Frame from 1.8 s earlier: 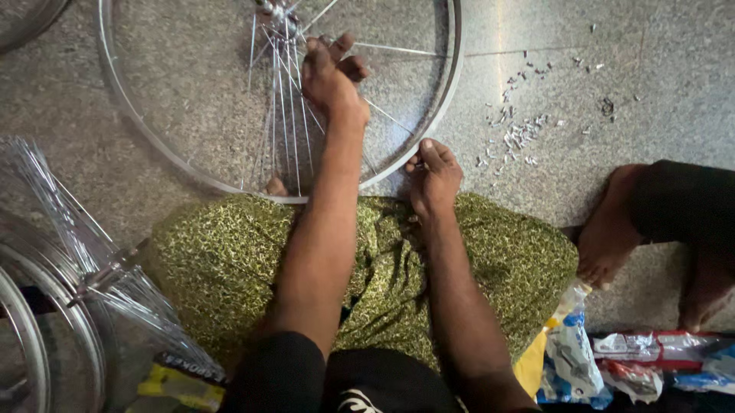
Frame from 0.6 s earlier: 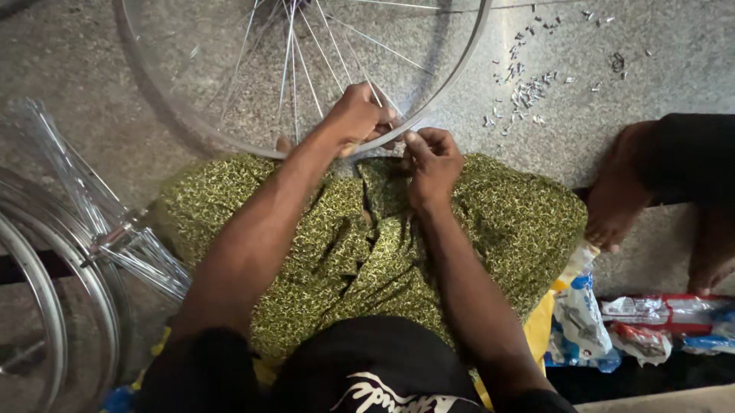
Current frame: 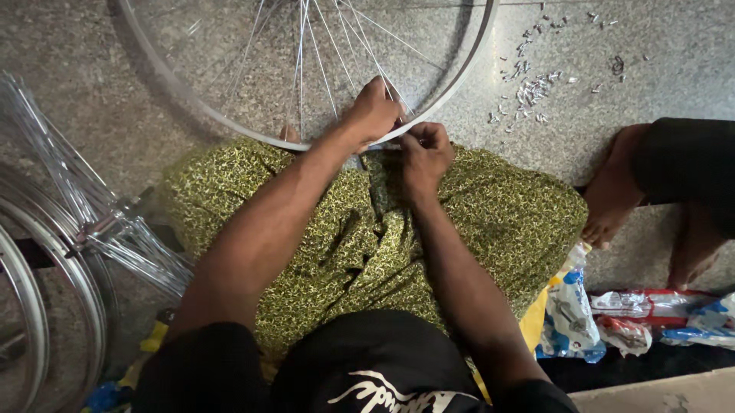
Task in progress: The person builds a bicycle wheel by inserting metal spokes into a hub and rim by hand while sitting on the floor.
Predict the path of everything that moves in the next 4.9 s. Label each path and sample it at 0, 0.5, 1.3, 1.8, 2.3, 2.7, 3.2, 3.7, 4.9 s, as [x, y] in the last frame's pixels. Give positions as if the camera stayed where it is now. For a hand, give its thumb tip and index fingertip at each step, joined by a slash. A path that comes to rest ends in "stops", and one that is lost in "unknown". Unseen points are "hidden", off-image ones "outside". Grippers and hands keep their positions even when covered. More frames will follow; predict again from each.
left hand: [395, 103]/[393, 99] [404, 108]/[398, 104] [407, 100]/[399, 99] [408, 100]/[400, 99] [404, 100]/[397, 101] [406, 99]/[399, 99] [407, 98]/[400, 101] [403, 105]/[394, 108] [410, 109]/[395, 119]

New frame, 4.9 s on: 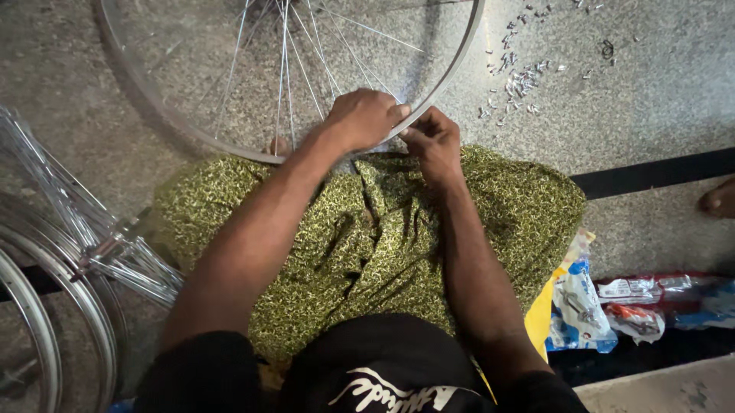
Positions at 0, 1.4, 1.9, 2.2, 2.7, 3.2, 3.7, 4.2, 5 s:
partly laced bicycle wheel: [293, 29] [290, 14] [307, 22] [304, 27] [289, 35] [284, 34] [289, 26] [288, 34] [287, 28]
left hand: [399, 111]/[385, 122] [338, 142]/[332, 154] [391, 120]/[387, 117] [401, 115]/[394, 114] [394, 101]/[384, 90] [392, 103]/[380, 93] [392, 102]/[382, 93] [393, 102]/[383, 92] [392, 106]/[377, 99]
right hand: [401, 130]/[409, 128] [438, 114]/[431, 106] [435, 118]/[434, 107] [437, 126]/[436, 119] [403, 127]/[412, 120] [398, 124]/[409, 121] stops

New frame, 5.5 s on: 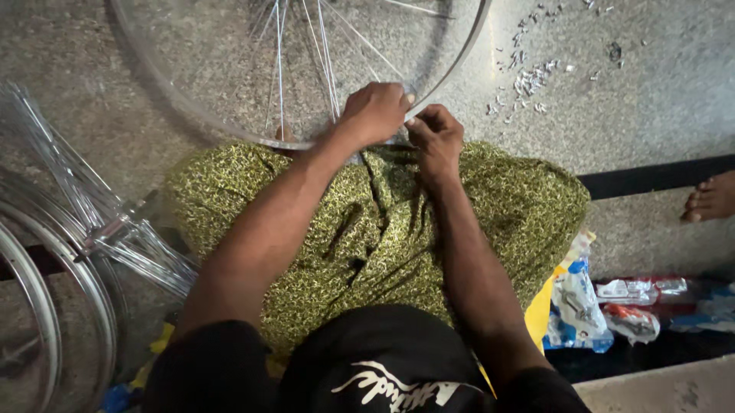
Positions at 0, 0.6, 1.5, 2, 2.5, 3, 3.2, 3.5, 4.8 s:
partly laced bicycle wheel: [301, 25] [305, 28] [308, 38] [299, 0] outside outside outside outside [338, 8]
left hand: [410, 101]/[396, 111] [407, 100]/[394, 112] [398, 101]/[395, 102] [393, 111]/[384, 120] [378, 126]/[370, 135] [372, 39]/[355, 48] [369, 27]/[353, 23] [365, 34]/[351, 27] [406, 114]/[401, 109]
right hand: [409, 121]/[415, 122] [412, 121]/[417, 121] [411, 120]/[414, 117] [404, 129]/[404, 126] [394, 147]/[391, 145] [389, 42]/[382, 36] outside outside [472, 119]/[466, 108]

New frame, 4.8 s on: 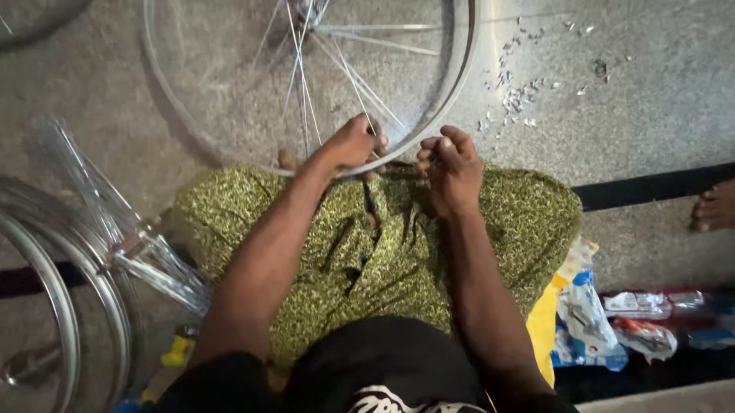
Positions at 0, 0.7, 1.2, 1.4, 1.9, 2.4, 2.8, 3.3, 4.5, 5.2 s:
partly laced bicycle wheel: [310, 40] [292, 37] [290, 43] [289, 45] [288, 47] [298, 51] [312, 50] [309, 48] [307, 45] [309, 32]
left hand: [382, 136]/[378, 131] [394, 114]/[387, 115] [396, 115]/[387, 114] [397, 115]/[390, 117] [394, 114]/[388, 115] [393, 111]/[382, 107] [408, 144]/[404, 143] [410, 133]/[396, 145] [405, 128]/[391, 140] [394, 144]/[385, 153]
right hand: [445, 139]/[441, 128] [407, 147]/[405, 141] [403, 147]/[406, 145] [404, 143]/[416, 139] [397, 143]/[399, 139] [401, 143]/[408, 136] [409, 154]/[418, 149] [405, 150]/[414, 144] [404, 153]/[407, 151] [471, 128]/[468, 115]

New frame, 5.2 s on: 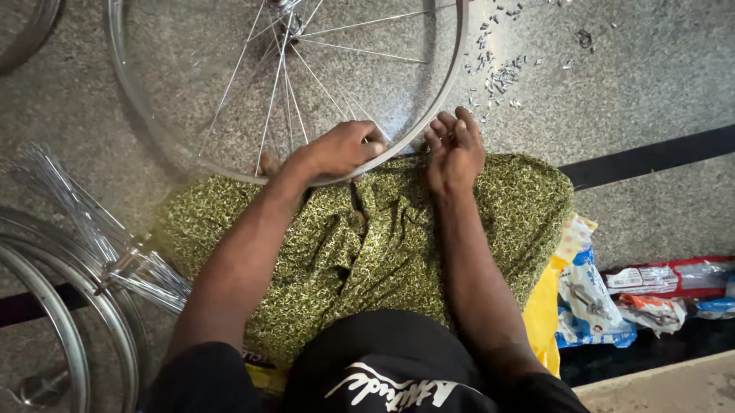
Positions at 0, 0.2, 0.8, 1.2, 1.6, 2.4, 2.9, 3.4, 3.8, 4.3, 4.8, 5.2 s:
partly laced bicycle wheel: [289, 40] [296, 49] [296, 48] [291, 42] [309, 54] [300, 63] [300, 64] [295, 61] [301, 50] stops
left hand: [385, 145]/[377, 154] [372, 151]/[361, 163] [365, 114]/[364, 121] [358, 131]/[357, 131] [386, 134]/[381, 135] [399, 133]/[389, 124] [397, 133]/[389, 124] [397, 137]/[385, 131] [402, 138]/[390, 148] [405, 146]/[398, 152] [403, 142]/[394, 153] [392, 137]/[388, 141]
right hand: [462, 122]/[458, 108] [456, 118]/[450, 111] [395, 139]/[391, 143] [373, 173]/[373, 179] [430, 144]/[429, 145] [404, 164]/[406, 166] [408, 159]/[411, 161] [406, 155]/[416, 151] [401, 161]/[410, 158] [401, 164]/[413, 160] [402, 159]/[410, 156] [414, 148]/[418, 142]

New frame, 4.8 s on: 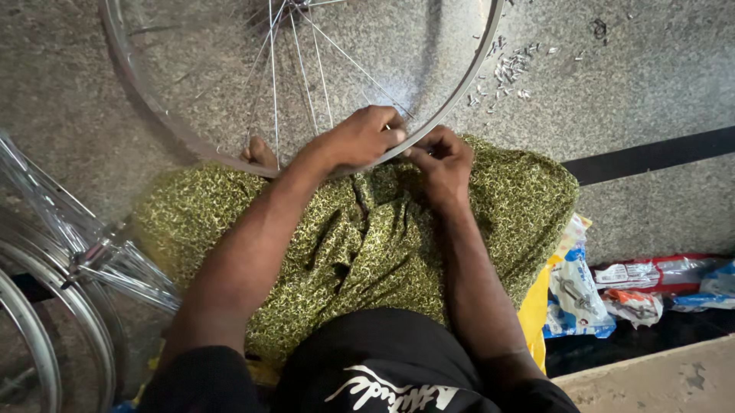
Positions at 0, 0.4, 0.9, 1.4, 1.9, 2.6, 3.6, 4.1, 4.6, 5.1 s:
partly laced bicycle wheel: [303, 32] [305, 30] [295, 26] [284, 13] [287, 3] outside outside outside outside outside
left hand: [411, 133]/[400, 144] [399, 126]/[393, 130] [370, 155]/[351, 167] [305, 19]/[280, 2] [294, 16]/[279, 4] [312, 1]/[301, 4] [296, 9]/outside [295, 6]/[290, 7] [300, 14]/[293, 11] [321, 31]/[324, 32]
right hand: [409, 150]/[417, 148] [421, 139]/[425, 133] [470, 98]/[456, 99] [431, 113]/[432, 112] [464, 95]/[465, 97] [336, 9]/[356, 13] outside outside outside [353, 32]/[360, 37]

